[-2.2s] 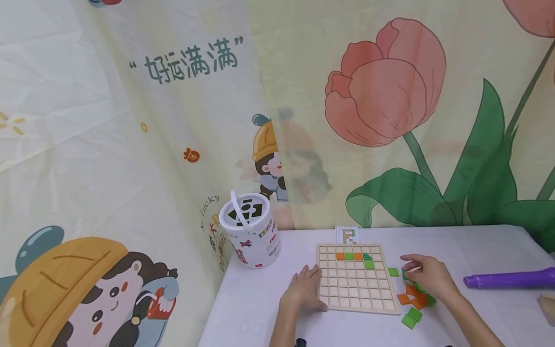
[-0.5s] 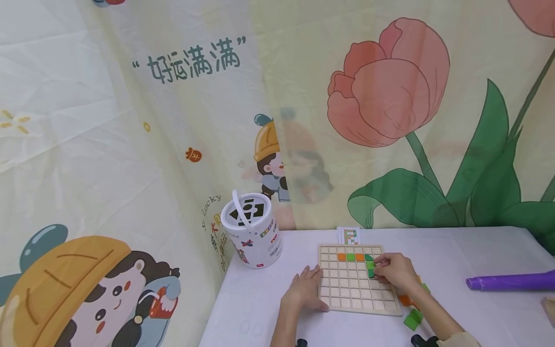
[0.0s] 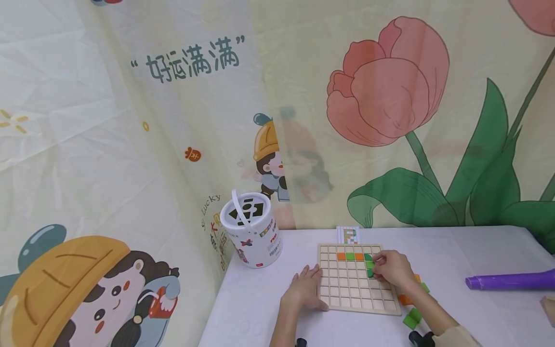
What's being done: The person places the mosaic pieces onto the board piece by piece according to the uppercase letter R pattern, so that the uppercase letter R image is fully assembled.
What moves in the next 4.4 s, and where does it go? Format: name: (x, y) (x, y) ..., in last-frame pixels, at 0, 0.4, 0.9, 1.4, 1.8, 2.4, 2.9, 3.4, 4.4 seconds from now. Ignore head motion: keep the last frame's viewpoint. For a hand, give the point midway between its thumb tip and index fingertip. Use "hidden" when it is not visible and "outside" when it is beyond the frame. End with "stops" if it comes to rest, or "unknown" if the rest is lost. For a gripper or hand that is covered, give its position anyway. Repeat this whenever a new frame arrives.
orange square tile: (418, 279) (418, 279) (418, 279) hidden hidden hidden hidden (415, 276) (398, 264)
right hand: (373, 267) (373, 266) (374, 265) (394, 264) (397, 268) (396, 271) (405, 272) (415, 276) (399, 263)

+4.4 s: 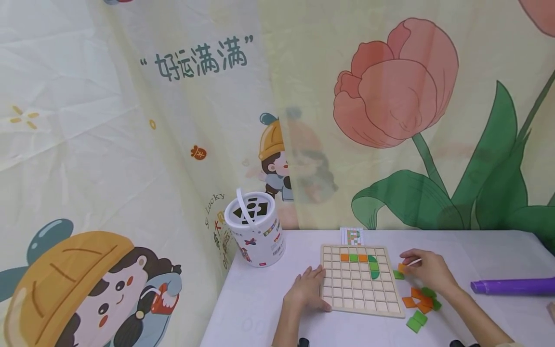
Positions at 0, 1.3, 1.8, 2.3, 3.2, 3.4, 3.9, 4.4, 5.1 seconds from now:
orange square tile: (402, 267) (379, 268) (371, 271) (365, 274) stops
right hand: (403, 265) (380, 264) (369, 266) (364, 270) (383, 263) (391, 266) (400, 273) (399, 276) (394, 266)

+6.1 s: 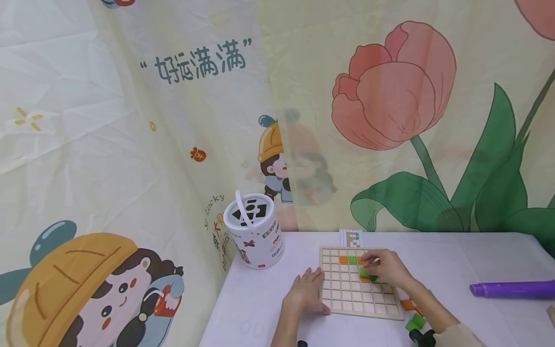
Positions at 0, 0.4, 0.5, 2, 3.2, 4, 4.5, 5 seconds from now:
orange square tile: hidden hidden hidden hidden (414, 296) (403, 286) (385, 271) (368, 268)
right hand: (362, 268) (355, 269) (353, 269) (365, 264) (410, 290) (404, 282) (386, 266) (369, 263)

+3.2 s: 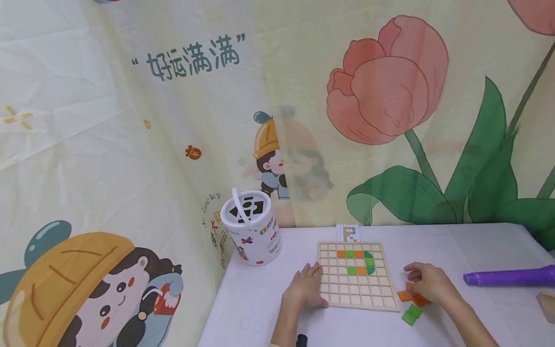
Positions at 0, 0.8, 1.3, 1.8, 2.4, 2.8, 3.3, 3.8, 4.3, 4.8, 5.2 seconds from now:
orange square tile: (410, 287) (400, 278) (381, 264) (365, 261) (349, 266) (343, 269) stops
right hand: (406, 282) (400, 274) (383, 259) (365, 256) (348, 260) (343, 263) (341, 267) (349, 262) (382, 266) (410, 280) (416, 302)

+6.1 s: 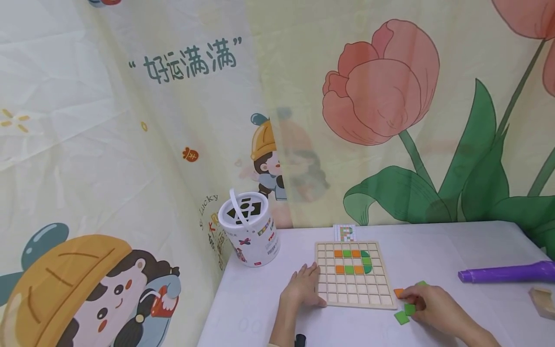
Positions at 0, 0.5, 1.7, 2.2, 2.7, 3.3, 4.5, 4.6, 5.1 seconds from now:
light green square tile: (409, 308) (403, 299) (372, 271) (358, 266) (347, 258) (339, 261) stops
right hand: (406, 310) (403, 295) (372, 268) (360, 261) (349, 256) (339, 258) (338, 260) (338, 261) (346, 255)

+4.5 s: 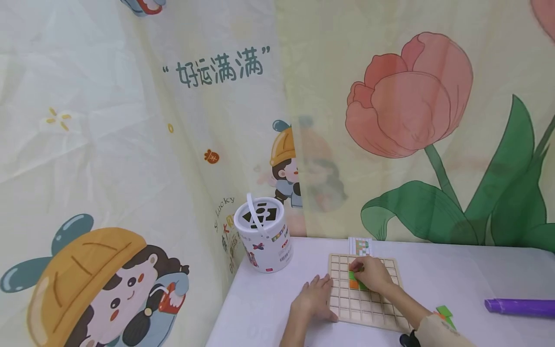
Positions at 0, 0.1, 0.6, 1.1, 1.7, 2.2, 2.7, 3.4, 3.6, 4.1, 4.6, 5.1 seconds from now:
green and orange square tile: hidden hidden hidden (440, 319) (440, 319) (440, 319) (440, 319) (444, 318) (444, 318) (443, 318) (446, 315) (427, 299)
right hand: (352, 273) (352, 275) (361, 269) (388, 271) (409, 300) (416, 312) (431, 319) (439, 319) (439, 316) (437, 314) (443, 310) (427, 293)

